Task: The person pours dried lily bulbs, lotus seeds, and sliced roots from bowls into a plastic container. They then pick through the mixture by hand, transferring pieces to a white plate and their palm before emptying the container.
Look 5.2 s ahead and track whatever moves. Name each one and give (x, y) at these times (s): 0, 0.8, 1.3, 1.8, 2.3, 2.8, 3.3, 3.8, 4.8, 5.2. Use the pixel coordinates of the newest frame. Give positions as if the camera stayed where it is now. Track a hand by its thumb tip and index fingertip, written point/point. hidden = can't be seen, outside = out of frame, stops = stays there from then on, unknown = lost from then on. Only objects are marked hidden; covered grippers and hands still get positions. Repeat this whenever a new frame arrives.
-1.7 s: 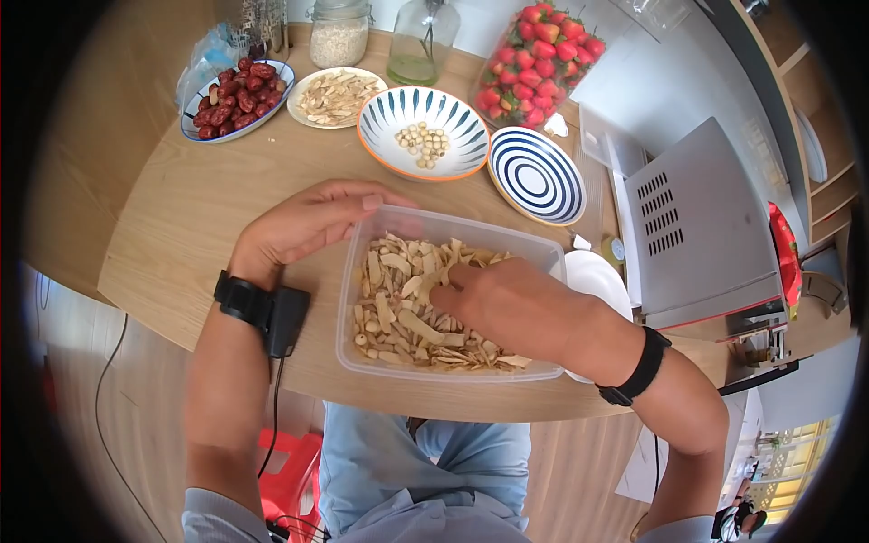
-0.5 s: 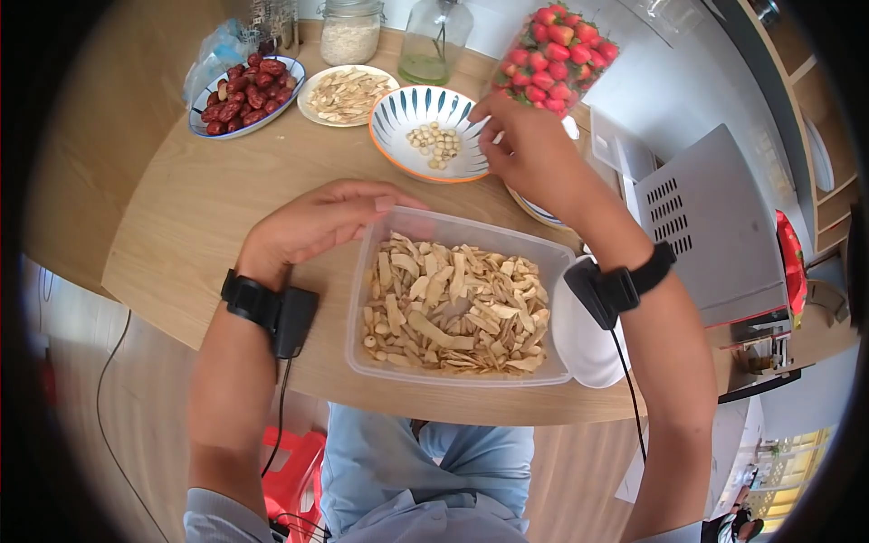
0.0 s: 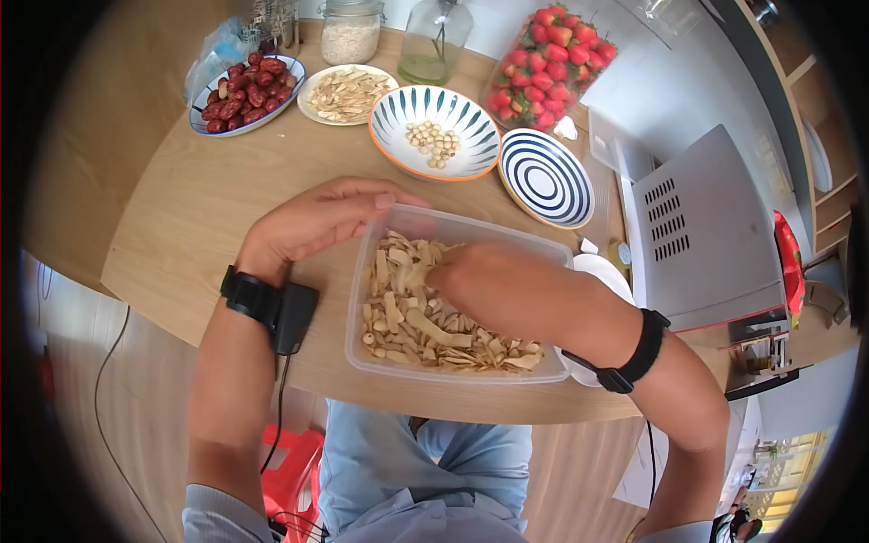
right hand: (459, 295)/(461, 291) (445, 305)/(443, 302) (468, 183)/(467, 172) (404, 320)/(403, 313) (412, 327)/(404, 319) (467, 121)/(468, 111) (452, 293)/(416, 288) (433, 268)/(416, 261) (405, 258)/(383, 245) (415, 270)/(389, 258)

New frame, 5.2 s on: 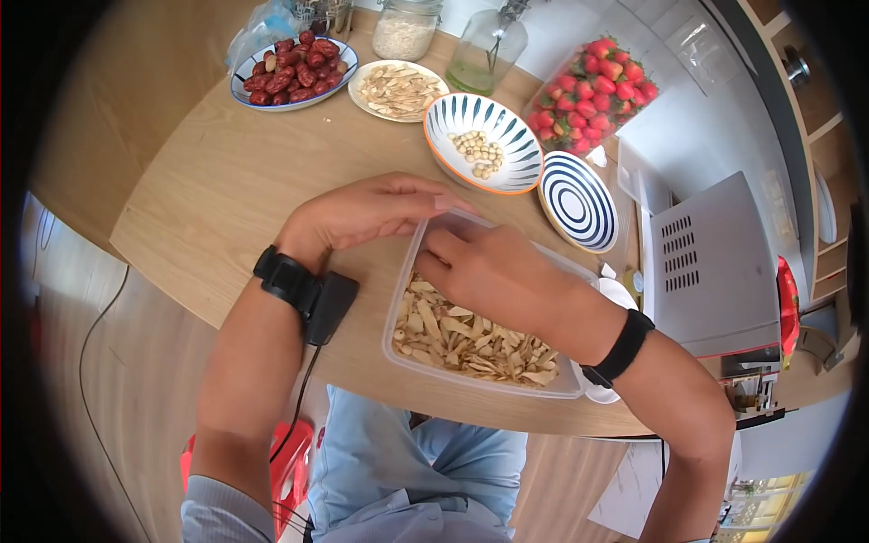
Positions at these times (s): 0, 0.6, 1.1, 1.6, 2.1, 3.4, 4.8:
right hand: (458, 274)/(433, 260) (458, 273)/(432, 262) (515, 182)/(507, 163) (491, 286)/(467, 275) (533, 323)/(520, 308) (502, 302)/(503, 287) (507, 320)/(494, 313)

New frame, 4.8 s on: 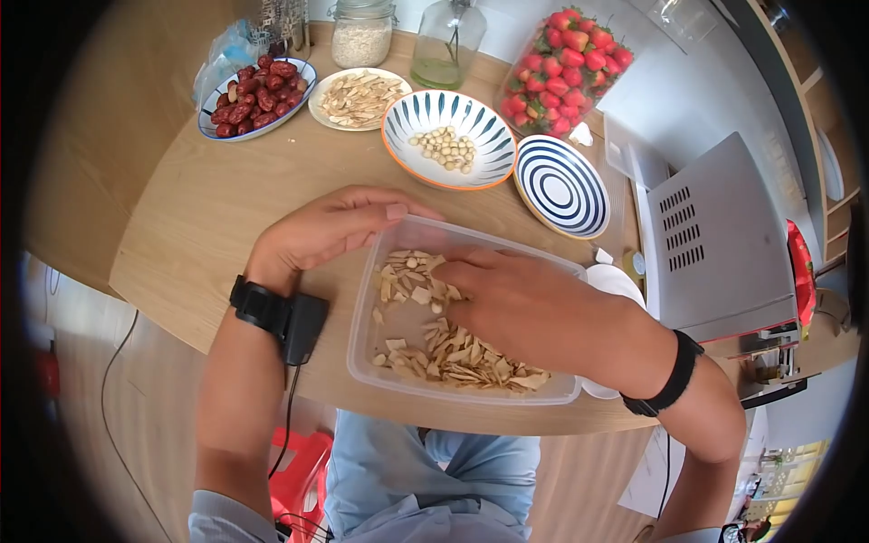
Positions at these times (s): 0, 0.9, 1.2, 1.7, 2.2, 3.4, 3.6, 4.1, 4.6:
right hand: (482, 326)/(469, 318) (444, 326)/(430, 315) (460, 318)/(443, 308) (414, 312)/(404, 299) (464, 147)/(452, 126) (452, 269)/(429, 247) (482, 160)/(467, 138) (445, 375)/(425, 372) (449, 344)/(428, 333)

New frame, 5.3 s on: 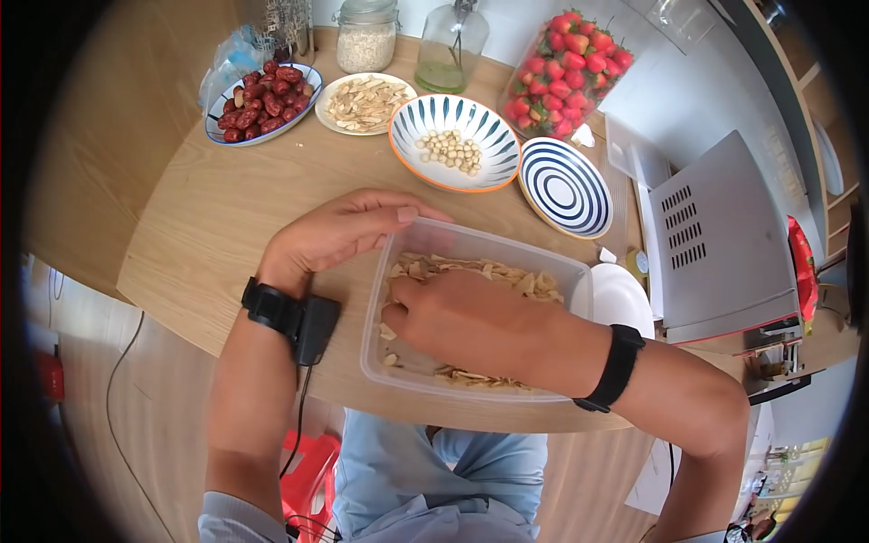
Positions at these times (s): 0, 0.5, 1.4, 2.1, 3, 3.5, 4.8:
right hand: (425, 326)/(410, 314) (497, 192)/(484, 172) (489, 304)/(453, 293) (522, 331)/(509, 328) (481, 342)/(486, 340) (484, 348)/(473, 341) (505, 180)/(485, 171)

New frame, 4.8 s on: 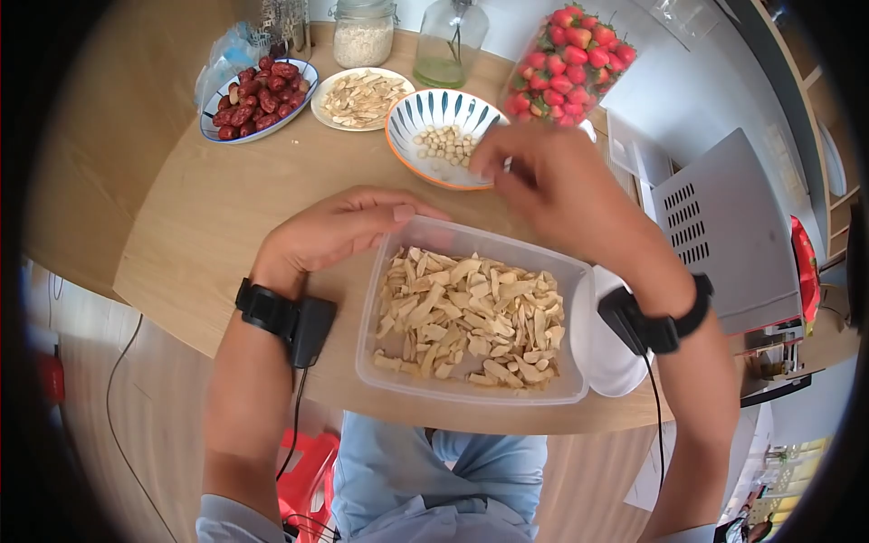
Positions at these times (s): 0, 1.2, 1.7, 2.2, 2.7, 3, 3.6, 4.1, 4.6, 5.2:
right hand: (505, 177)/(484, 167) (488, 348)/(485, 340) (496, 328)/(483, 316) (481, 343)/(465, 330) (500, 157)/(490, 142) (506, 191)/(486, 166) (506, 320)/(494, 313) (558, 336)/(547, 334) (539, 313)/(506, 304) (512, 336)/(495, 329)

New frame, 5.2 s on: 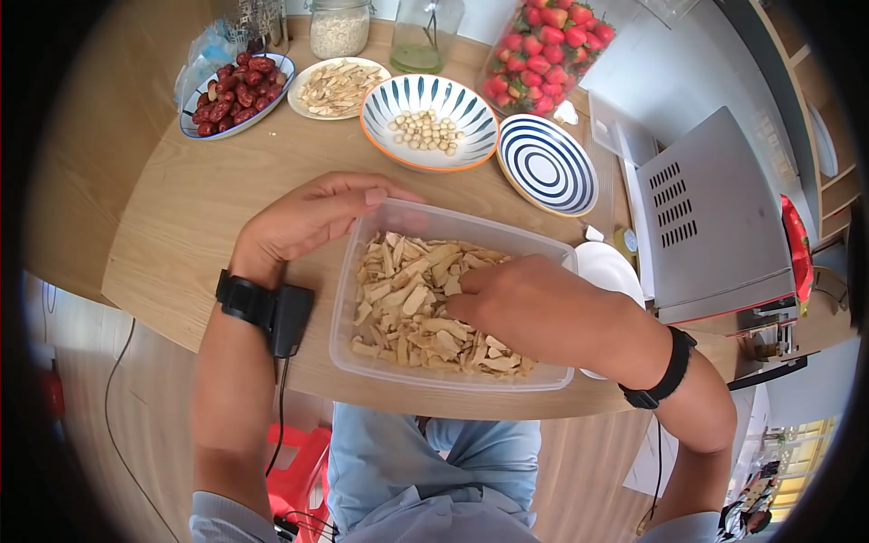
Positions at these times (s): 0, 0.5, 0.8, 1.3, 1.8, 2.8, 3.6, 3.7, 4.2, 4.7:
right hand: (493, 318)/(476, 311) (484, 322)/(471, 313) (500, 302)/(488, 294) (485, 150)/(469, 142) (488, 286)/(454, 268) (491, 319)/(469, 309) (529, 308)/(526, 308) (545, 309)/(529, 300) (522, 280)/(500, 261) (542, 297)/(499, 290)

